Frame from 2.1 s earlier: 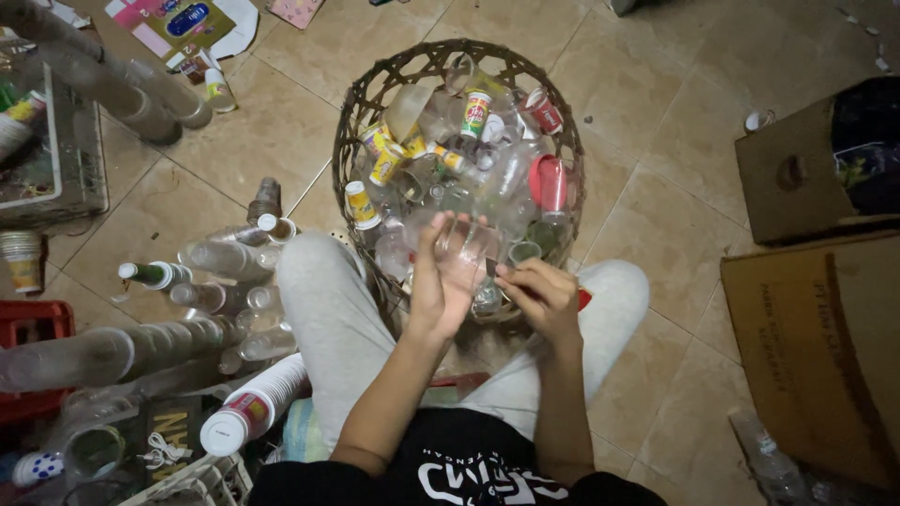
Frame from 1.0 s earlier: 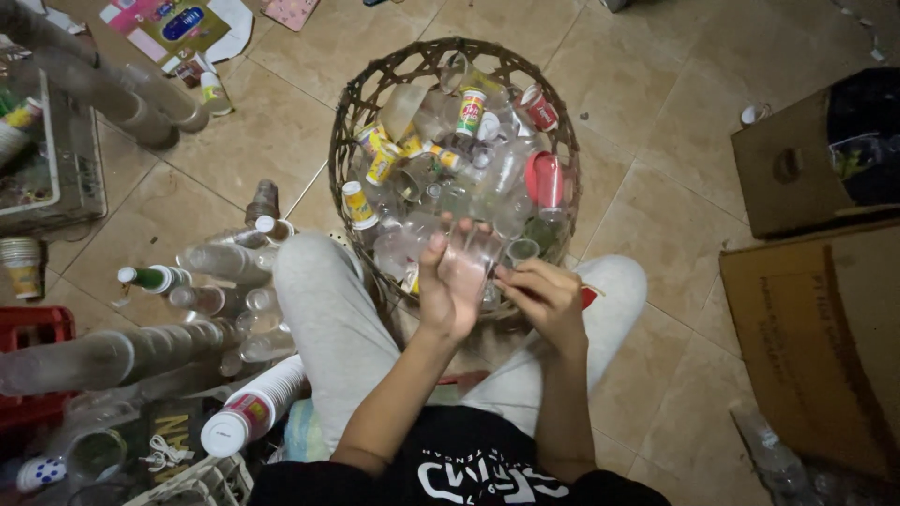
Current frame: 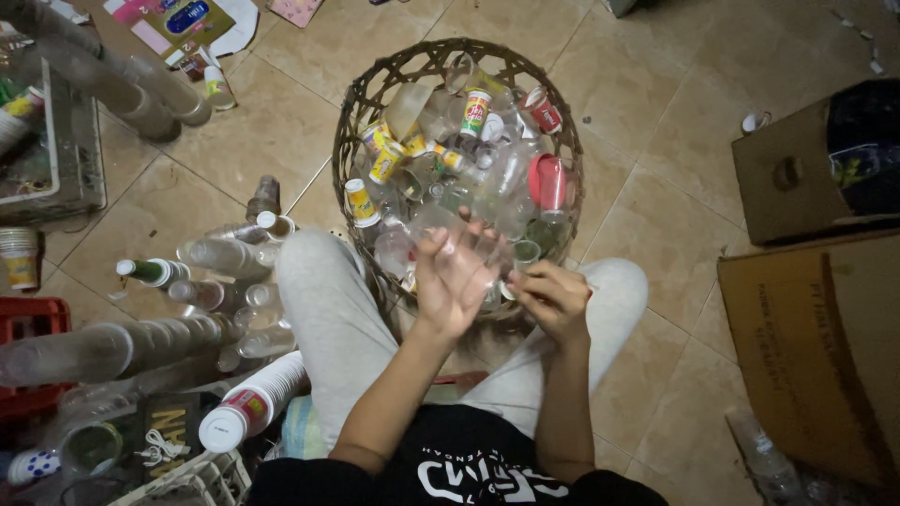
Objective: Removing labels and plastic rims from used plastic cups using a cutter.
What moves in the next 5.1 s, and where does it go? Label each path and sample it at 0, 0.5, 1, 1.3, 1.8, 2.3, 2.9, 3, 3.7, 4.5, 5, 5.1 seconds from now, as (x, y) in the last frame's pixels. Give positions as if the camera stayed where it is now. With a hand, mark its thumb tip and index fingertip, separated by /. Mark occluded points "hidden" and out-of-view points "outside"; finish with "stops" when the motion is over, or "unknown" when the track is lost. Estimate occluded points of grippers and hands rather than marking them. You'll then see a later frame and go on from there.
red utility cutter: (551, 285) (552, 287) (542, 297) (546, 296) (559, 281) (530, 289) (525, 279) (522, 276) (503, 307) (512, 297) (497, 294) (490, 295)
clear plastic cup: (458, 250) (464, 255) (457, 260) (461, 262) (454, 255) (394, 231) (404, 239) (406, 237) (431, 249) (439, 251) (239, 283) (252, 303)
left hand: (439, 226)/(461, 211) (443, 237)/(464, 220) (439, 242)/(453, 212) (445, 258)/(453, 214) (428, 234)/(443, 210) (358, 216)/(379, 196) (367, 217)/(394, 198) (369, 220)/(402, 198) (407, 232)/(419, 193) (410, 220)/(438, 200) (269, 278)/(209, 280) (280, 296)/(225, 299)
right hand: (508, 284)/(509, 280) (511, 287)/(513, 284) (495, 307)/(502, 307) (500, 304)/(504, 304) (514, 277)/(519, 277) (490, 283)/(483, 277) (491, 282)/(504, 262) (495, 271)/(505, 249) (472, 310)/(467, 299) (483, 297)/(484, 288) (480, 295)/(478, 287) (473, 295)/(470, 289)

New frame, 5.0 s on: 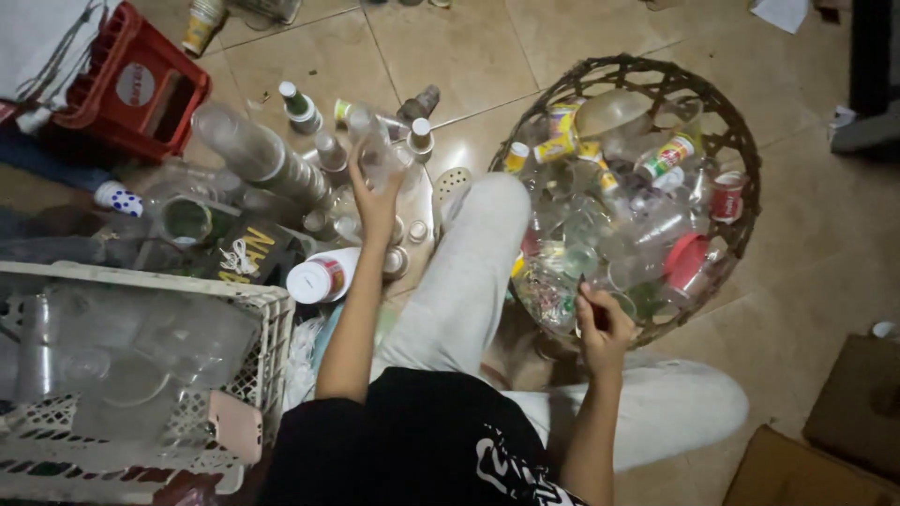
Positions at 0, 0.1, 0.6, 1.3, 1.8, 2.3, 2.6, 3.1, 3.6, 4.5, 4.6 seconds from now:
red utility cutter: (596, 309) (589, 306) (593, 302) (605, 330) (617, 350) (611, 352) (609, 347) (615, 349) (631, 335) (692, 367) (694, 370)
clear plastic cup: (381, 159) (369, 181) (378, 199) stops
large clear plastic cup: hidden hidden hidden hidden hidden hidden hidden (564, 218) (610, 266) (673, 306) (672, 304)
left hand: (408, 169)/(361, 140) (396, 191)/(354, 164) (405, 235)/(389, 217) (383, 199)/(380, 199) (583, 183)/(586, 160) (546, 245)/(541, 241) (529, 234)/(531, 234) (547, 207)/(547, 199) (602, 256)/(600, 239) (600, 296)/(594, 296) (639, 264)/(637, 288)
right hand: (580, 300)/(583, 292) (572, 296)/(575, 289) (575, 293)/(580, 291) (596, 294)/(627, 273) (667, 320)/(674, 315) (660, 320)/(674, 315) (655, 318)/(671, 312) (659, 316)/(676, 309) (628, 300)/(662, 291) (691, 341)/(733, 349) (682, 341)/(734, 350)

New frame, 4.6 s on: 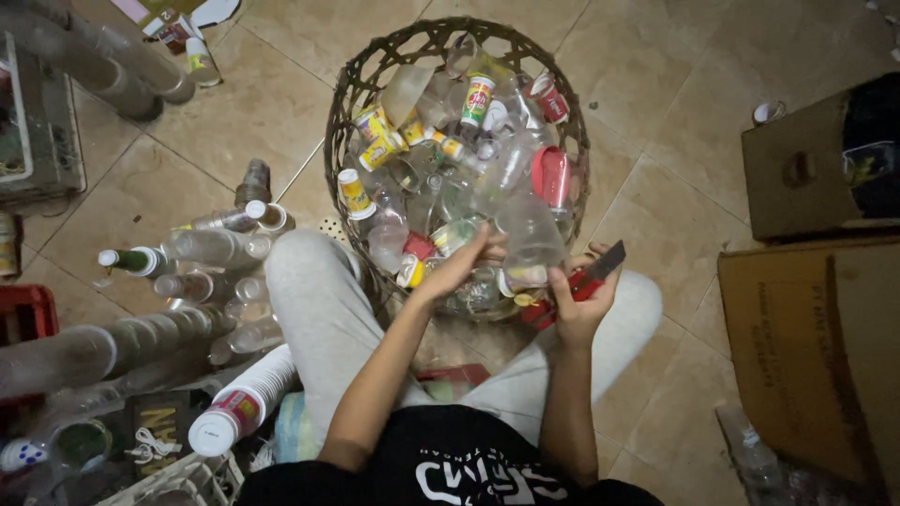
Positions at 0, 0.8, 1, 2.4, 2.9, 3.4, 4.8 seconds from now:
red utility cutter: (574, 285) (546, 306) (546, 316) (541, 296) (515, 319) (514, 306) (505, 294)
large clear plastic cup: (530, 239) (481, 226) (473, 230) (464, 256) (458, 272) (445, 257) (425, 251)
left hand: (483, 223)/(507, 237) (477, 224)/(486, 157) (452, 233)/(454, 146) (444, 225)/(442, 205) (441, 276)/(436, 224) (413, 227)/(425, 205) (391, 220)/(413, 203)
right hand: (549, 268)/(594, 248) (529, 310)/(532, 282) (522, 313)/(522, 292) (503, 281)/(502, 271) (488, 321)/(488, 310) (476, 298)/(480, 302) (470, 289)/(467, 274)

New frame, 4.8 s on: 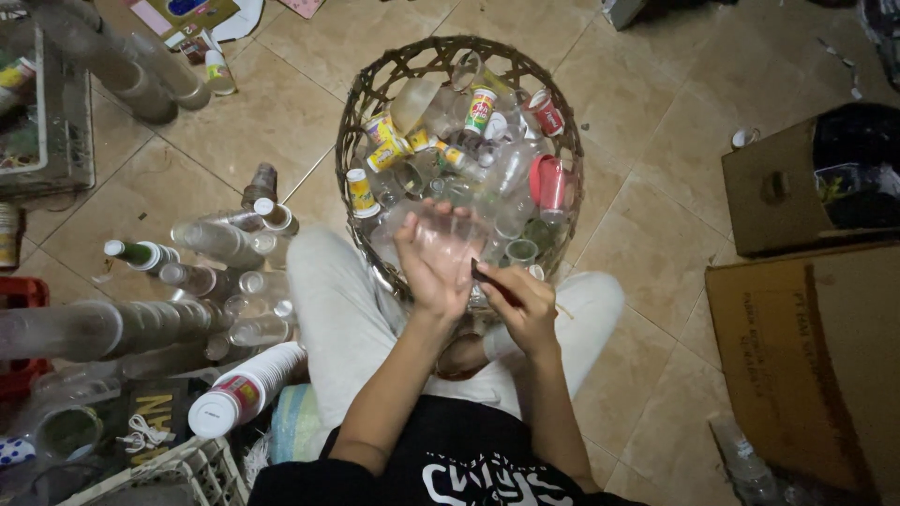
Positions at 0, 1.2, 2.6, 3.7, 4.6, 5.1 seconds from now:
red utility cutter: (515, 290) (497, 296) (520, 268) (521, 314) (530, 312) (528, 311)
large clear plastic cup: (439, 246) (398, 248) (424, 243) (454, 263) (450, 271) (458, 278)
left hand: (408, 214)/(429, 200) (353, 230)/(374, 200) (405, 222)/(400, 193) (477, 276)/(413, 214) (479, 255)/(421, 227) (494, 262)/(430, 242)
right hand: (481, 285)/(479, 269) (469, 293)/(467, 274) (507, 267)/(502, 244) (500, 316)/(504, 304) (504, 309)/(508, 302) (504, 308)/(508, 301)

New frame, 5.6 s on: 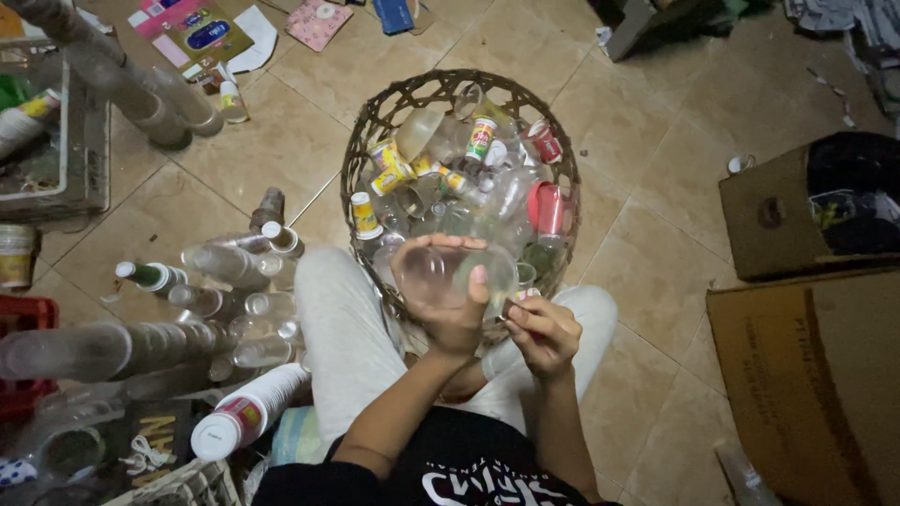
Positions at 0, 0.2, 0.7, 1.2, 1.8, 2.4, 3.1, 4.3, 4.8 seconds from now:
red utility cutter: (523, 325) (530, 317) (534, 319) (544, 316) (540, 321) (537, 325) (541, 322) hidden hidden
large clear plastic cup: (458, 280) (466, 285) (459, 280) (471, 290) (493, 305) (473, 269) (467, 285) (477, 276) (472, 274)
left hand: (483, 260)/(424, 235) (499, 270)/(443, 249) (493, 267)/(437, 241) (510, 287)/(457, 251) (531, 317)/(490, 278) (474, 286)/(436, 207) (501, 276)/(446, 238) (502, 293)/(447, 221) (497, 272)/(441, 221)
right hand: (501, 319)/(504, 310) (510, 308)/(513, 301) (512, 314)/(512, 307) (522, 312)/(524, 310) (541, 319)/(543, 312) (515, 319)/(518, 312) (518, 318)/(519, 312) (522, 320)/(527, 319) (520, 308)/(523, 303)

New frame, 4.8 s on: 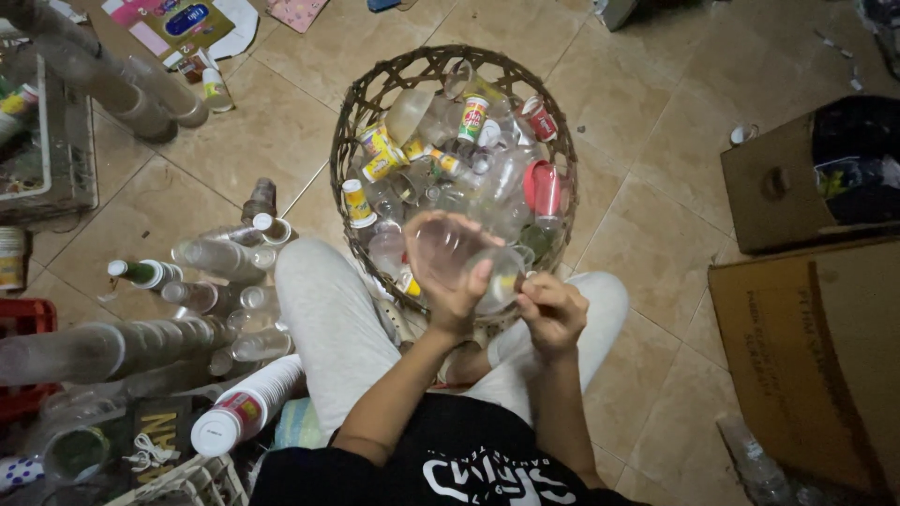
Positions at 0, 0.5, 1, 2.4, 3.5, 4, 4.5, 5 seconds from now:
large clear plastic cup: (467, 263) (463, 262) (470, 263) (432, 257) (461, 261) (457, 262) (462, 260) (475, 283)
left hand: (492, 260)/(434, 209) (484, 259)/(433, 213) (494, 273)/(449, 211) (474, 264)/(415, 219) (474, 244)/(421, 206) (474, 245)/(435, 215) (465, 244)/(426, 205) (498, 284)/(451, 237)
right hand: (517, 295)/(520, 290) (515, 302)/(520, 300) (519, 305)/(527, 303) (499, 269)/(530, 255) (509, 310)/(515, 308) (517, 294)/(519, 293) (507, 304)/(512, 302) (533, 311)/(534, 310)

